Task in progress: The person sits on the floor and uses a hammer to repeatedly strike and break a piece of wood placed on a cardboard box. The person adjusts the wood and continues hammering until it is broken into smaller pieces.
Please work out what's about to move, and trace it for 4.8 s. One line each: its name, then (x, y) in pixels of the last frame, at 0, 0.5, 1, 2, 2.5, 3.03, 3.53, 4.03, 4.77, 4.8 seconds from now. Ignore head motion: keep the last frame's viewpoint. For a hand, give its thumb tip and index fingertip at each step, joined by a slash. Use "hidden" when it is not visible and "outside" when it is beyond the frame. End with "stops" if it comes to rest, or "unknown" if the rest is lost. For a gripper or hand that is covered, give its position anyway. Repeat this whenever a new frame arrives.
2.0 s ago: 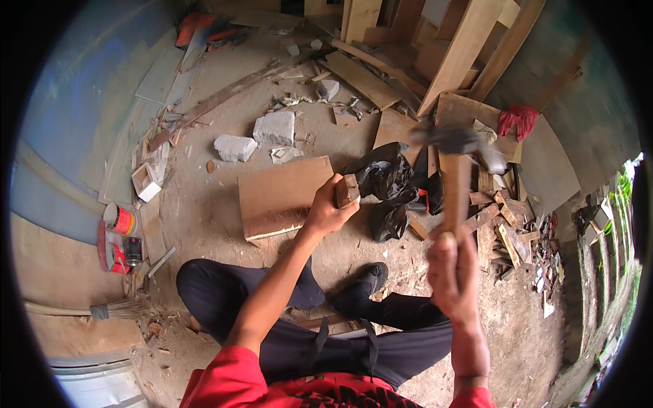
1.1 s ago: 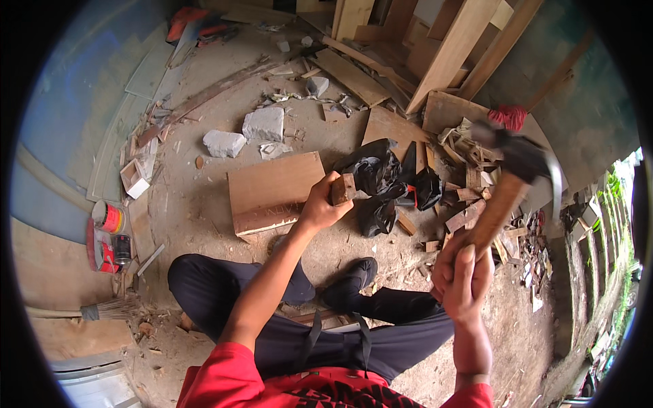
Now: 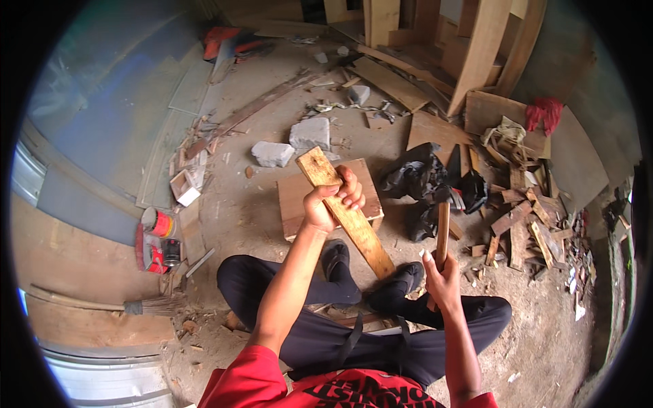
claw hammer with wooden handle: (443, 230) (437, 252) (442, 254) (457, 243) (466, 239) (466, 239) (466, 239) (439, 255) (426, 256) (421, 257)
long yellowish wooden plank: (347, 212) (355, 220) (344, 195) (350, 195) (345, 194) stops
short dark brown wood piece: (454, 228) (454, 228) (454, 228) (454, 228) (454, 228) (450, 230) (445, 228) (375, 225) (370, 217) (370, 213)
left hand: (333, 187)/(349, 181) (324, 169)/(348, 174) (331, 199)/(334, 218) (362, 198)/(356, 185) (358, 198)/(353, 182) (362, 199)/(355, 183) (409, 216)/(406, 210) (376, 220)/(374, 221) (366, 201)/(372, 212) (366, 198)/(370, 212)
right hand: (425, 256)/(431, 265) (421, 273)/(422, 285) (424, 274)/(423, 286) (431, 273)/(439, 271) (446, 231)/(461, 225) (456, 237)/(450, 244) (443, 242)/(435, 237) (421, 268)/(435, 270) (433, 278)/(423, 278) (430, 284)/(420, 284)

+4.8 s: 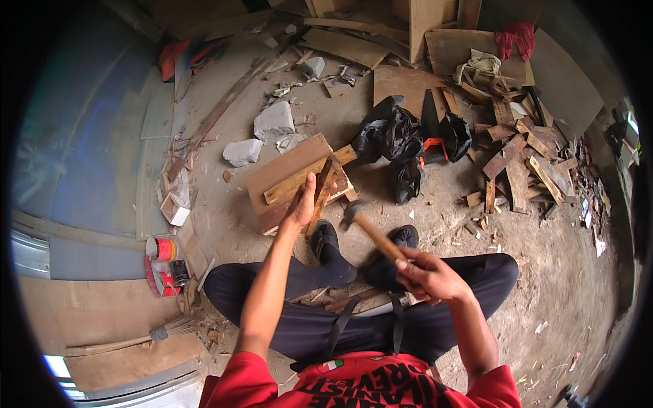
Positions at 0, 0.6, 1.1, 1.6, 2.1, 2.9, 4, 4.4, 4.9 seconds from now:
claw hammer with wooden handle: (375, 235) (368, 255) (378, 240) (354, 244) (364, 242) (394, 217) (372, 255) (384, 241) (400, 246)
short dark brown wood piece: (322, 193) (339, 211) (342, 199) (336, 204) (347, 207) (353, 203) (357, 200) (361, 205) (367, 211)
left hand: (317, 178)/(332, 189) (339, 206)/(335, 200) (326, 193)/(316, 206) (309, 196)/(315, 205) (323, 201)/(328, 209) (353, 219)/(343, 205) (352, 197)/(348, 189) (352, 224)/(346, 211) (347, 206)/(343, 217)
right hand: (404, 258)/(396, 258) (404, 275)/(390, 273) (410, 271)/(401, 262) (383, 285)/(377, 267) (394, 273)/(390, 263) (398, 260)/(408, 251) (406, 283)/(410, 297) (402, 265)/(395, 277) (421, 265)/(422, 281)

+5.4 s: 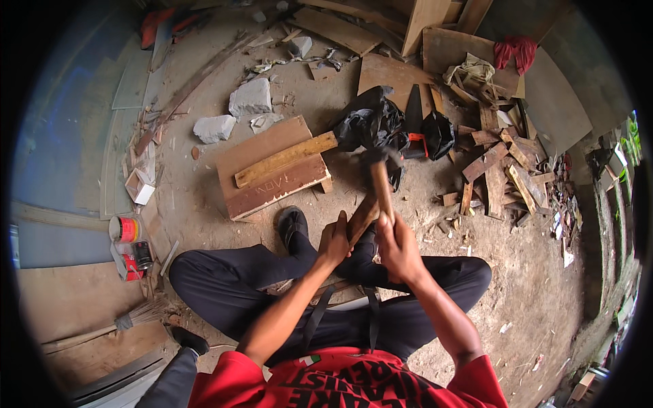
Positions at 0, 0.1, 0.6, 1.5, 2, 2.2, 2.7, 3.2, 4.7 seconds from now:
claw hammer with wooden handle: (382, 189) (392, 177) (375, 215) (384, 216) (403, 219) (408, 217) (445, 215) (434, 216) (438, 219)
long yellowish wooden plank: (286, 159) (286, 159) (286, 159) (286, 159) (286, 159) (286, 159) (286, 159) (286, 159) (412, 182)
short dark brown wood piece: (362, 218) (339, 200) (317, 175) (332, 176) (331, 201) (336, 186) (310, 159) (421, 194) (421, 194)
left hand: (331, 207)/(347, 230) (319, 202)/(337, 224) (354, 193)/(344, 193) (360, 204)/(350, 195) (349, 224)/(340, 224) (352, 210)/(342, 209) (328, 184)/(313, 166) (288, 187)/(267, 146) (390, 210)/(382, 213)
right hand: (383, 220)/(380, 231) (390, 207)/(388, 218) (378, 240)/(388, 236) (383, 235)/(393, 236) (396, 231)/(400, 243) (400, 232)/(400, 245) (430, 222)/(426, 231) (423, 222)/(421, 233) (422, 233)/(429, 235)

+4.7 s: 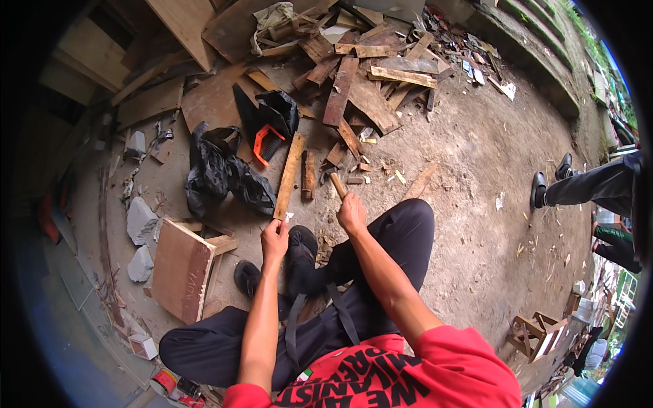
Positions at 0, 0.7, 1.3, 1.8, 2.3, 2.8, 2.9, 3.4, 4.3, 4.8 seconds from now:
claw hammer with wooden handle: (338, 186) (346, 201) (346, 201) (334, 200) (298, 209) (247, 278) (247, 281) (232, 287) (197, 306) (214, 291)
short orange-brown wood piece: (350, 139) (338, 156) (255, 240) (250, 265) (247, 264) (239, 273) (236, 268) (221, 279) (188, 264) (208, 251)
left hand: (288, 220)/(285, 228) (293, 250)/(290, 247) (236, 235)/(252, 228) (235, 256)/(250, 250) (238, 248)/(252, 248) (229, 257)/(241, 257) (225, 257)/(237, 262) (210, 266)/(208, 253) (178, 265)/(189, 255) (201, 254)/(220, 247)
right hand: (340, 204)/(349, 199) (335, 166)/(339, 177) (297, 219)/(303, 222) (331, 192)/(342, 193) (308, 222)/(311, 213) (278, 290)/(273, 259) (282, 293)/(275, 262) (281, 300)/(267, 261) (245, 313)/(247, 308) (263, 301)/(263, 294)

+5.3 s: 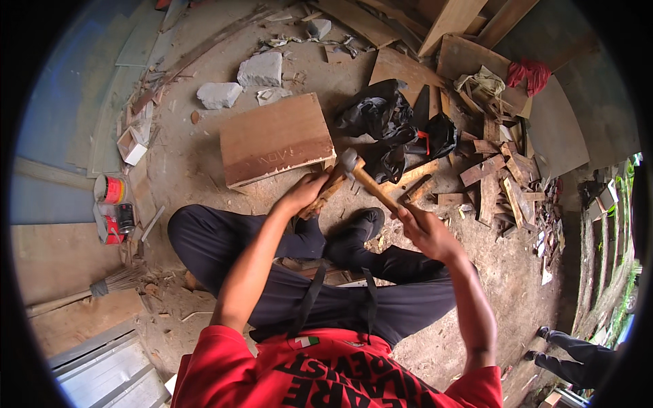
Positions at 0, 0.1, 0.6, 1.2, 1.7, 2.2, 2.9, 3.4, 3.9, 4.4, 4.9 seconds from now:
claw hammer with wooden handle: (373, 188) (369, 206) (373, 239) (373, 223) (369, 223) (355, 218) (333, 233) (340, 222) (331, 218) (335, 221) (372, 209)
short orange-brown wood piece: (329, 188) (326, 193) (333, 199) (335, 187) (323, 141) (290, 146) (316, 156) (312, 170) (302, 158) (310, 158) (319, 160)
left hand: (329, 170)/(333, 188) (332, 178)/(325, 195) (335, 192)/(316, 196) (332, 181)/(314, 182) (310, 138)/(313, 150) (273, 136)/(296, 150) (306, 154)/(315, 160) (321, 125)/(318, 135) (298, 99)/(303, 125) (309, 100)/(315, 125) (298, 163)/(299, 156)
right hand: (402, 212)/(400, 219) (407, 222)/(409, 220) (415, 260)/(407, 247) (398, 246)/(406, 248) (390, 243)/(397, 239) (371, 251)/(367, 251) (358, 258)/(349, 239) (358, 254)/(360, 236) (341, 259)/(345, 250) (348, 258)/(351, 251) (376, 237)/(376, 245)

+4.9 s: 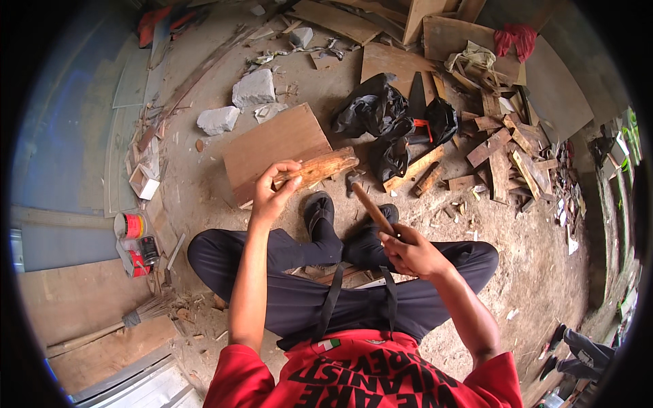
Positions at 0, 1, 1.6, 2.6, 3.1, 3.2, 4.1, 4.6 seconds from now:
claw hammer with wooden handle: (371, 209) (369, 223) (354, 221) (354, 213) (376, 192) (375, 197) (362, 211) (365, 189)
short orange-brown wood piece: (316, 169) (328, 187) (317, 188) (321, 186) (334, 181) (334, 181) (317, 183) (321, 170)
left hand: (296, 176)/(297, 170) (314, 170)/(307, 189) (300, 168)/(294, 197) (297, 173)/(302, 190) (312, 165)/(321, 179) (318, 168)/(325, 187) (312, 178)/(301, 192) (309, 160)/(316, 176)
right hand: (383, 235)/(385, 243) (392, 258)/(389, 257) (371, 257)/(373, 254) (364, 237)/(374, 233) (383, 231)/(391, 228) (384, 233)/(384, 233) (375, 267)/(378, 260) (363, 252)/(365, 245)

